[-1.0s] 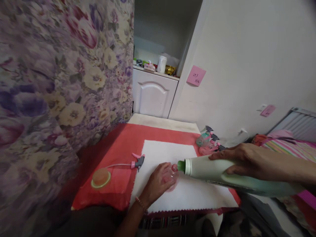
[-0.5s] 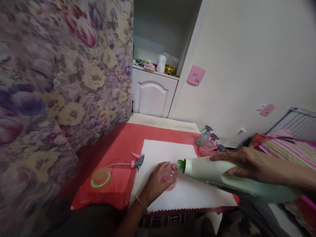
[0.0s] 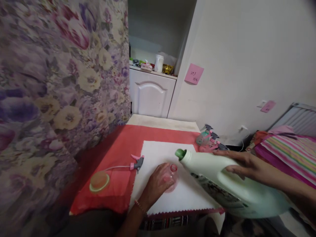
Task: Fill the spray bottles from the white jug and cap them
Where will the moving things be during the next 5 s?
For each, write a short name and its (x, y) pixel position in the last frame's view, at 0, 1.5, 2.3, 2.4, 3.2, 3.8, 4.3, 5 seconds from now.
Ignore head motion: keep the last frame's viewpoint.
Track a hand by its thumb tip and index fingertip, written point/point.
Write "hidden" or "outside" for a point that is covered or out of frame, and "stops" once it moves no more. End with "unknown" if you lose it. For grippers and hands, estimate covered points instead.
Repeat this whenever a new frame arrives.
white jug with green spout: (230, 183) (176, 137) stops
round pink spray bottle: (169, 178) hidden (189, 183) stops
grey and pink spray head: (138, 163) (138, 163) (138, 163) (138, 163) (138, 163) (138, 163) (138, 163) (145, 157)
right hand: (226, 164)/(215, 150) (193, 180)/(189, 171) (192, 199)/(190, 171) (192, 199)/(190, 171) (191, 198)/(190, 171) (190, 196)/(191, 173) stops

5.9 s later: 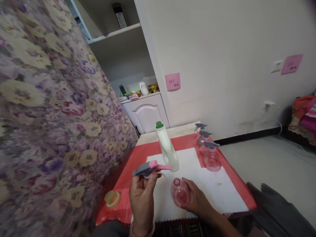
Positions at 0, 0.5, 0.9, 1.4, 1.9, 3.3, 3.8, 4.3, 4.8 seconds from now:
grey and pink spray head: (147, 169) (154, 163) (172, 171) (175, 177) (175, 177) (181, 176) (180, 174) (174, 176) (173, 177)
left hand: (156, 172)/(149, 166) (162, 165)/(157, 162) (177, 175)/(175, 173) (179, 182)/(178, 179) (178, 182)/(179, 176) (178, 185)/(179, 176) (178, 184)/(180, 177) (178, 182)/(178, 180) (179, 185)/(177, 180)

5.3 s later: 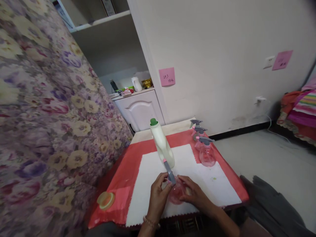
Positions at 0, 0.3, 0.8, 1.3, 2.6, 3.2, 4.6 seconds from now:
round pink spray bottle: (177, 191) (177, 191) (176, 194) (173, 198) stops
left hand: (174, 182)/(174, 175) (174, 182)/(174, 175) (173, 183)/(174, 174) (173, 186)/(170, 174) (171, 182)/(170, 178) (170, 175)/(168, 179) (168, 175)/(171, 179)
right hand: (181, 200)/(177, 177) (180, 200)/(177, 177) (180, 186)/(176, 174) (170, 185)/(168, 180) (172, 184)/(170, 183) (171, 184)/(168, 180) (174, 187)/(172, 178)

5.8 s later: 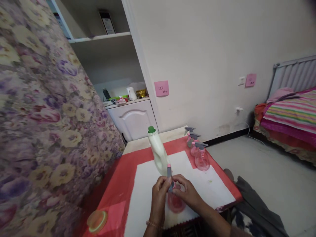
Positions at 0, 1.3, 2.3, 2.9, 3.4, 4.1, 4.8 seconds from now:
left hand: (171, 178)/(173, 184) (173, 180)/(173, 186) (173, 180)/(174, 185) (173, 179)/(173, 183) (173, 180)/(173, 184) (174, 180)/(173, 184) (169, 185)/(172, 184)
right hand: (172, 190)/(169, 183) (170, 189)/(172, 183) (171, 188)/(171, 185) (171, 189)/(172, 182) (172, 189)/(171, 183) (172, 189)/(172, 184) (176, 204)/(177, 182)

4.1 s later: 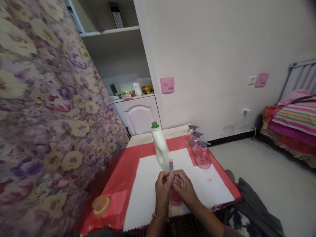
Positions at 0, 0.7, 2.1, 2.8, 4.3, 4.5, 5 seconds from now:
round pink spray bottle: (176, 196) (175, 192) (179, 186) (193, 181) (210, 173) stops
grey and pink spray head: (171, 171) (172, 172) (175, 170) (190, 165) (210, 159) stops
left hand: (173, 174)/(173, 178) (168, 178)/(171, 178) (155, 190)/(155, 186) (155, 192)/(156, 189) stops
right hand: (171, 182)/(171, 178) (174, 197)/(176, 177) (183, 194)/(184, 174) (190, 189)/(196, 168) (210, 180)/(214, 163) (210, 180)/(214, 163) (212, 182)/(217, 164)

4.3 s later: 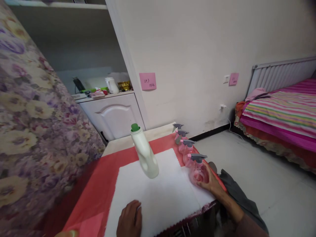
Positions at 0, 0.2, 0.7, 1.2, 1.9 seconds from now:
left hand: (140, 209)/(141, 204) (140, 209)/(141, 204) (140, 210)/(141, 205) (140, 210)/(141, 205) (149, 167)/(143, 161)

